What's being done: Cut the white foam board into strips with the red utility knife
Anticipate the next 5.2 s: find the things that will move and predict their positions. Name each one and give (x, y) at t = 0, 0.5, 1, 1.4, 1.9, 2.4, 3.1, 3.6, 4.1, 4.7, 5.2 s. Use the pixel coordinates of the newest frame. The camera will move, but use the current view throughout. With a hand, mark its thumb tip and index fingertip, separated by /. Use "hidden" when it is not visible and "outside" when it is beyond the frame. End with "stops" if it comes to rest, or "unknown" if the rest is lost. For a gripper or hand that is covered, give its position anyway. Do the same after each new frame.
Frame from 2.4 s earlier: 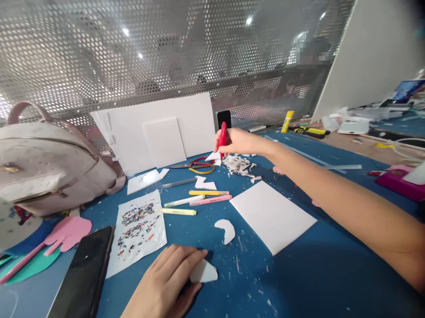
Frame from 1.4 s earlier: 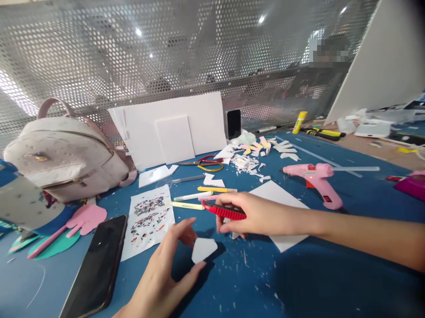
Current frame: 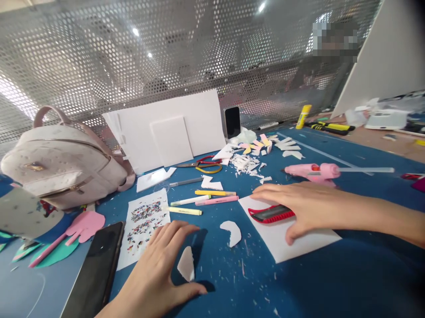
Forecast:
red utility knife: (272, 214) (274, 210) (290, 206) (311, 201) (255, 209) (235, 213) (266, 207) (262, 209) (261, 205) (251, 186) (245, 175)
square white foam board: (289, 225) (305, 236) (325, 248) (358, 269) (265, 292) (232, 286) (249, 297) (246, 289) (234, 271) (218, 197) (212, 166)
curved white foam piece: (232, 231) (236, 238) (237, 218) (276, 228) stops
notched white foam board: (153, 179) (153, 179) (153, 179) (153, 179) (153, 179) (153, 179) (153, 179) (153, 179) (153, 179) (153, 178) (148, 169)
left hand: (206, 287)/(198, 231) (223, 231)/(245, 237) (242, 225)/(233, 221) (247, 231)/(243, 212) (187, 269)/(194, 239) (184, 275)/(192, 247) (206, 254)/(215, 251) (212, 254)/(208, 230) (199, 220)/(200, 201) (156, 171)/(155, 168) (147, 158)/(146, 156)

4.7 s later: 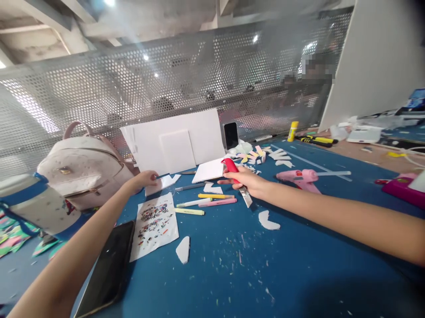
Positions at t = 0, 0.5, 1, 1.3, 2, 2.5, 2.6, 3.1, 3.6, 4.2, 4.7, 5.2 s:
red utility knife: (246, 188) (241, 179) (242, 179) (242, 181) (239, 212) (234, 217) (234, 216) (234, 218) (234, 219) (251, 264) (265, 246) (249, 161)
square white foam board: (219, 199) (213, 173) stops
notched white foam board: (160, 184) (156, 175) (156, 152) (198, 173) (245, 263) (244, 264) (245, 262) (244, 263) (243, 264) (241, 270) stops
thin scrap of white tape: hidden hidden hidden hidden (257, 277) hidden hidden hidden hidden (242, 289) stops
left hand: (163, 177)/(161, 175) (156, 165)/(155, 164) (155, 148)/(155, 148) (189, 174)/(191, 176) (228, 260)/(217, 289) (256, 288)/(268, 284) (255, 289)/(261, 292) (255, 284)/(250, 303) (246, 289)/(249, 309) (242, 286)/(252, 296) (245, 294)/(253, 309) (244, 293)/(252, 308)

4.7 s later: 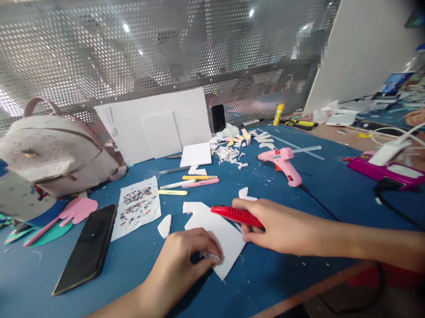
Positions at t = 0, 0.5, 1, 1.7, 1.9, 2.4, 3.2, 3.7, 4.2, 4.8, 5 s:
red utility knife: (239, 216) (230, 138) (209, 147) (215, 218) (215, 218) (215, 222) (212, 227) (218, 235) (233, 222) (271, 172) (272, 164)
thin scrap of white tape: (212, 256) (215, 256) (211, 262) (217, 258) (218, 258) (215, 257) (200, 265) (176, 195) (199, 201) (226, 208) (226, 208)
left hand: (218, 257)/(223, 267) (217, 256)/(222, 267) (211, 256)/(215, 265) (210, 257)/(205, 270) (209, 256)/(203, 270) (208, 256)/(201, 270) (189, 265)/(185, 282) (178, 190)/(179, 195) (221, 166)/(224, 152) (206, 254)/(226, 214) (213, 253)/(219, 210)
right hand: (247, 234)/(240, 225) (234, 150)/(232, 141) (208, 163)/(210, 157) (216, 231)/(217, 226) (215, 231)/(221, 228) (215, 230)/(221, 228) (221, 230)/(217, 230) (222, 240)/(226, 241) (238, 228)/(244, 229) (256, 189)/(251, 188) (249, 180)/(247, 181)

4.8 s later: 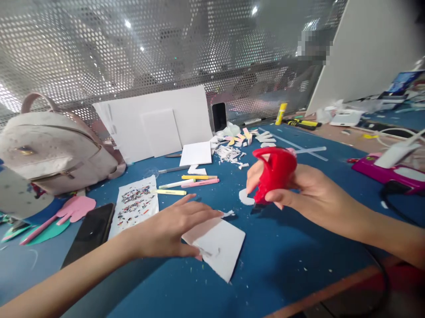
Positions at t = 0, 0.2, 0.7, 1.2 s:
red utility knife: (273, 175) (274, 166) (271, 247) (249, 233)
notched white foam board: (216, 243) (211, 234) (215, 240) (215, 240)
thin scrap of white tape: (228, 215) (228, 215) (212, 200) hidden
left hand: (204, 257)/(225, 217) (211, 257)/(219, 212) (202, 203)/(208, 206) (236, 144)/(234, 138)
right hand: (257, 192)/(252, 191) (250, 183)/(248, 183) (244, 241)/(249, 245) (268, 257)/(258, 270)

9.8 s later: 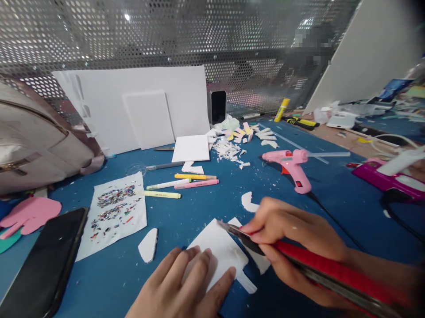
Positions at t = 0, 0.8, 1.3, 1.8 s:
red utility knife: (312, 267) (278, 271) (302, 280) (336, 292)
notched white foam board: (216, 256) (214, 255) (211, 263) (212, 264)
left hand: (218, 297)/(234, 269) (210, 284)/(232, 271) (217, 305)/(230, 271) (216, 311)/(231, 280)
right hand: (266, 245)/(266, 254) (256, 250)/(259, 273) unknown

